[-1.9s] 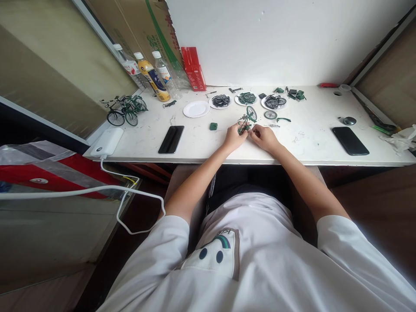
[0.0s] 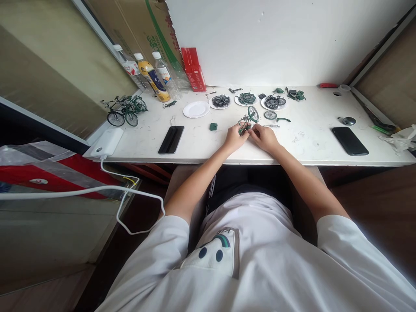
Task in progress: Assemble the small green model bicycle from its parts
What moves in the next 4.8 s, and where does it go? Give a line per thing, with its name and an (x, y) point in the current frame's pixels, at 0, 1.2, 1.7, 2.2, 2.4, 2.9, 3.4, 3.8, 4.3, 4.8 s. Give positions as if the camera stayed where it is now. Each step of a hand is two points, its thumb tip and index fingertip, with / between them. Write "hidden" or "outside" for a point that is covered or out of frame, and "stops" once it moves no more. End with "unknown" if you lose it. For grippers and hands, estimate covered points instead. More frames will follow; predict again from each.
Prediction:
right hand: (248, 131)/(251, 134) (249, 129)/(250, 131) (254, 125)/(251, 129) (252, 127)/(251, 126) (252, 128)/(251, 126) (251, 129)/(252, 126) (249, 130)/(253, 130) (249, 129)/(254, 130) (253, 125)/(257, 127) (248, 136)/(250, 135)

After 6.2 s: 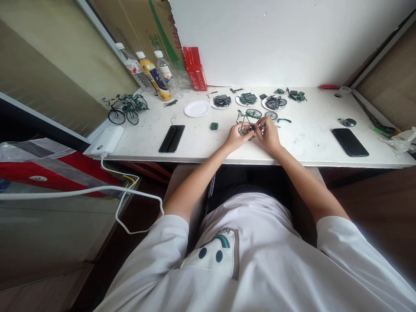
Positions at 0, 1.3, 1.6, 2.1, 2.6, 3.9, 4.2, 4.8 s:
small screwdriver: (261, 127) (258, 128) (258, 128) (258, 128) (259, 129) (268, 128) (270, 125) (274, 121)
right hand: (254, 126)/(257, 125) (255, 129)/(258, 129) (253, 128)/(259, 130) (253, 128)/(259, 130) (253, 128)/(259, 131) (261, 125)/(265, 132) (263, 123)/(267, 129) (269, 117)/(268, 127)

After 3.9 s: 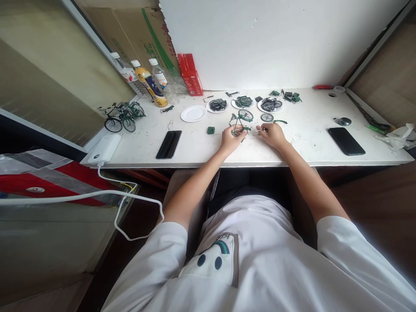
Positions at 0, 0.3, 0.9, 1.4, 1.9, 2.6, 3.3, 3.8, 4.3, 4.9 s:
small screwdriver: (264, 130) (266, 127) (270, 123) (265, 120) (256, 125) (257, 124) (258, 128) stops
right hand: (257, 128)/(262, 134) (259, 125)/(263, 131) (265, 119)/(265, 128) (261, 118)/(258, 122) (252, 126)/(251, 125) (254, 125)/(254, 124) (255, 129)/(254, 129) (258, 129)/(253, 126) (257, 130)/(253, 129) (256, 131)/(253, 130)

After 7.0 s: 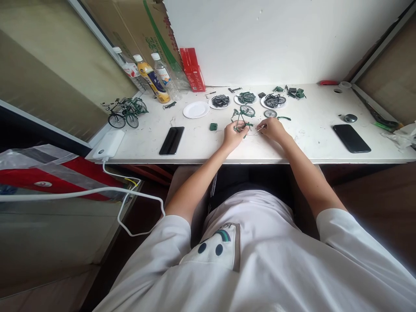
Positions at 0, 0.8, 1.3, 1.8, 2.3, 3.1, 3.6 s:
small screwdriver: (262, 127) (262, 126) (262, 126) (261, 126) (263, 117) (253, 125) (254, 125)
right hand: (262, 130)/(258, 129) (263, 128)/(258, 126) (264, 128)/(259, 127) (262, 127)/(260, 127) (257, 115)/(257, 117) (247, 123)/(247, 125) (248, 122)/(248, 124)

